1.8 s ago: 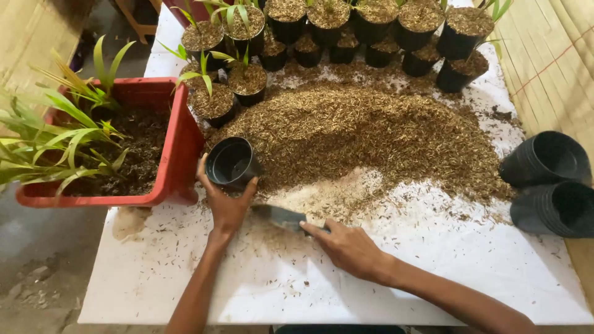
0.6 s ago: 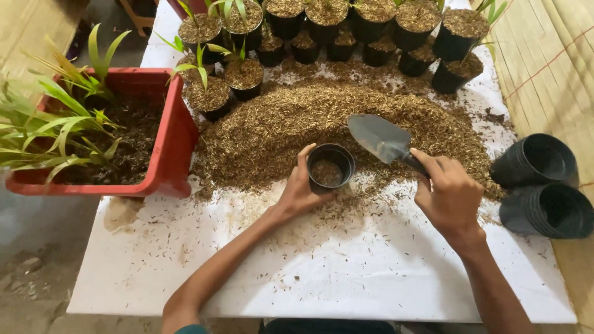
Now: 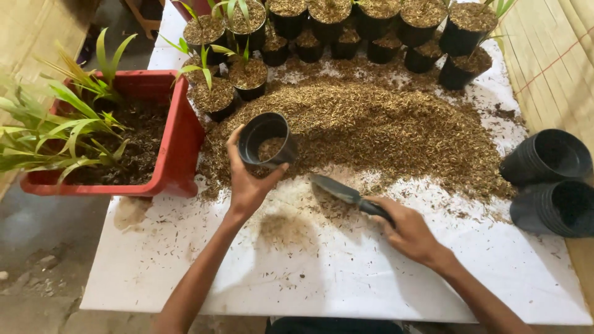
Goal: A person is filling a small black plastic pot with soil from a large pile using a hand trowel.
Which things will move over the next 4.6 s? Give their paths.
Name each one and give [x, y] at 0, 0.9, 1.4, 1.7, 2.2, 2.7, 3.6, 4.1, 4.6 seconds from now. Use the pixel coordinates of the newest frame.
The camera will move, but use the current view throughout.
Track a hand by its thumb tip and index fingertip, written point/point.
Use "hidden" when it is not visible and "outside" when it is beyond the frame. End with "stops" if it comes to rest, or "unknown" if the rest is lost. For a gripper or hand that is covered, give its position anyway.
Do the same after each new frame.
small black plastic pot: [267, 142] [327, 184] [337, 164] [301, 164] [254, 155] [331, 180] [338, 165] [314, 143] [347, 181]
dark hand trowel: [349, 196] [392, 182] [379, 156] [376, 163] [333, 189] [401, 181] [389, 154] [379, 230] [431, 179]
left hand: [289, 169]/[244, 127] [334, 211]/[318, 156] [344, 192]/[328, 139] [314, 187]/[287, 138] [276, 176]/[231, 138] [333, 208]/[322, 155] [347, 192]/[329, 140] [331, 168]/[295, 124] [348, 209]/[339, 156]
right hand: [373, 217]/[364, 202] [412, 210]/[408, 189] [421, 187]/[401, 168] [397, 195]/[394, 177] [349, 214]/[346, 198] [419, 206]/[419, 189] [419, 184]/[419, 168] [414, 244]/[402, 230] [458, 203]/[456, 177]

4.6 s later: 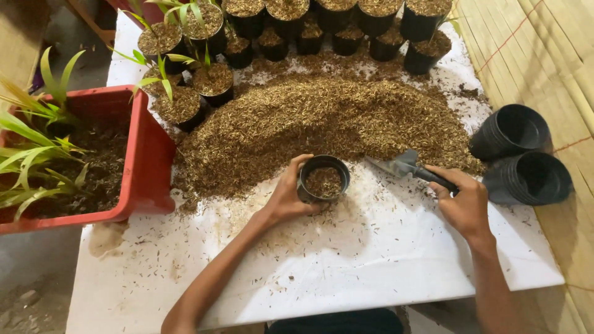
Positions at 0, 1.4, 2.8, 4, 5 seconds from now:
small black plastic pot: [324, 180] [308, 166] [310, 165] stops
dark hand trowel: [407, 168] [316, 144] [317, 149] [327, 140] [321, 144]
left hand: [328, 207]/[314, 156] [325, 189]/[303, 145] stops
right hand: [434, 188]/[429, 163] [312, 151]/[324, 144] [320, 155]/[323, 146] [322, 144]/[331, 130] [325, 150]/[325, 134]

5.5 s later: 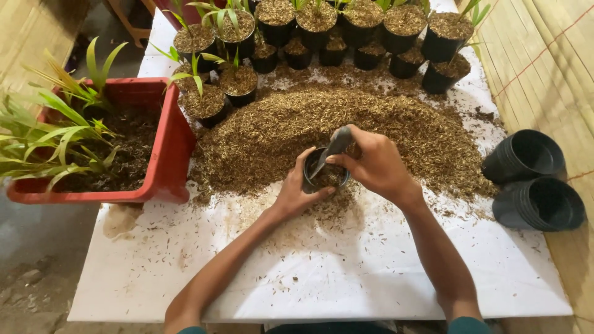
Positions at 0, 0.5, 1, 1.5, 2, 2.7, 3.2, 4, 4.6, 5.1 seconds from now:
dark hand trowel: [332, 149] [332, 149] [333, 145] [333, 154] [337, 149] [338, 152] [345, 145] [341, 150] stops
right hand: [331, 160]/[335, 145] [331, 152]/[330, 137] [333, 153]/[336, 135] [337, 162]/[335, 144] [336, 155]/[341, 139] [335, 151]/[344, 137] [344, 143]/[351, 130] [339, 154]/[346, 144] stops

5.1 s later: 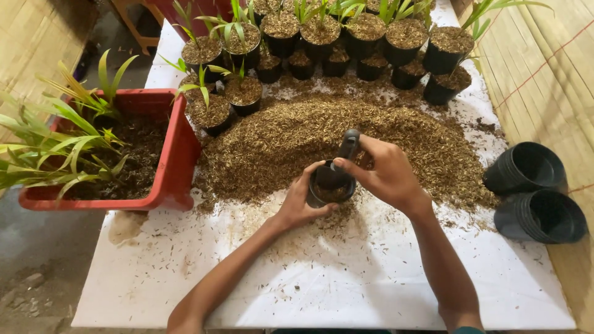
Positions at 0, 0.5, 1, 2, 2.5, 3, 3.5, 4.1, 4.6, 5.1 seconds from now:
dark hand trowel: [341, 161] [347, 162] [350, 163] [345, 171] [340, 174] [340, 172] [341, 166] stops
right hand: [338, 165]/[347, 156] [344, 163]/[352, 151] [348, 163]/[356, 152] [344, 173]/[345, 162] [341, 183]/[339, 170] [342, 182]/[340, 167] [340, 172]/[340, 160] [336, 175]/[336, 160] stops

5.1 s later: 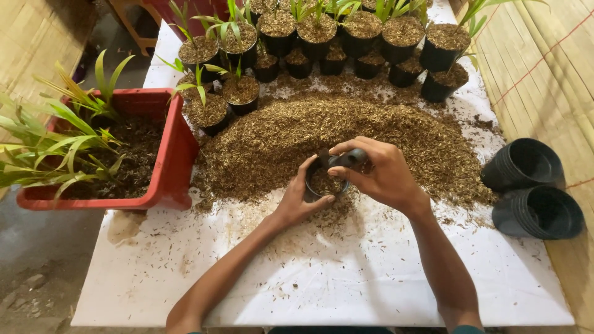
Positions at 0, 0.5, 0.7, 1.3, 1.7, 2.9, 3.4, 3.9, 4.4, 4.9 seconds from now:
dark hand trowel: [335, 161] [333, 160] [334, 160] [335, 160] [335, 158] [332, 163] [337, 166] [339, 171] [337, 177] [341, 177]
left hand: [336, 203]/[320, 159] [329, 190]/[312, 154] [329, 192]/[313, 154] [330, 192]/[313, 154] [330, 193]/[313, 155] [331, 203]/[316, 158] stops
right hand: [331, 170]/[332, 154] [328, 170]/[330, 155] [329, 169]/[330, 155] [328, 170]/[329, 153] [330, 168]/[329, 149] [330, 169]/[328, 156] [337, 178]/[334, 168] [345, 185]/[333, 170] [342, 192]/[331, 180] [345, 191]/[334, 176]

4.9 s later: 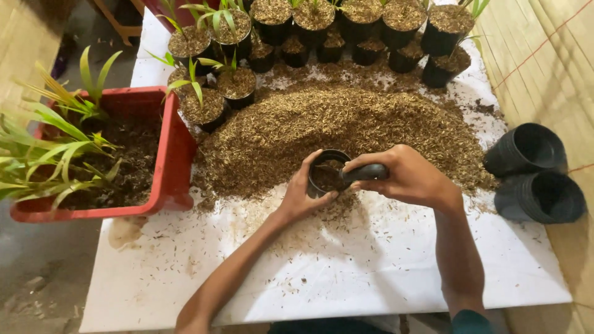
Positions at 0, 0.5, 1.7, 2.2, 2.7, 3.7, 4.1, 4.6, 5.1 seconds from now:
dark hand trowel: [350, 175] [356, 166] [347, 164] [347, 155] [348, 158] [354, 157] [354, 156] [357, 153] [357, 150]
right hand: [355, 189]/[342, 174] [364, 181]/[347, 163] [355, 178]/[342, 164] [349, 168]/[342, 152] [344, 167]/[341, 159] [345, 161]/[349, 157] [342, 157]/[350, 148] [348, 156]/[354, 146] [351, 149]/[357, 140]

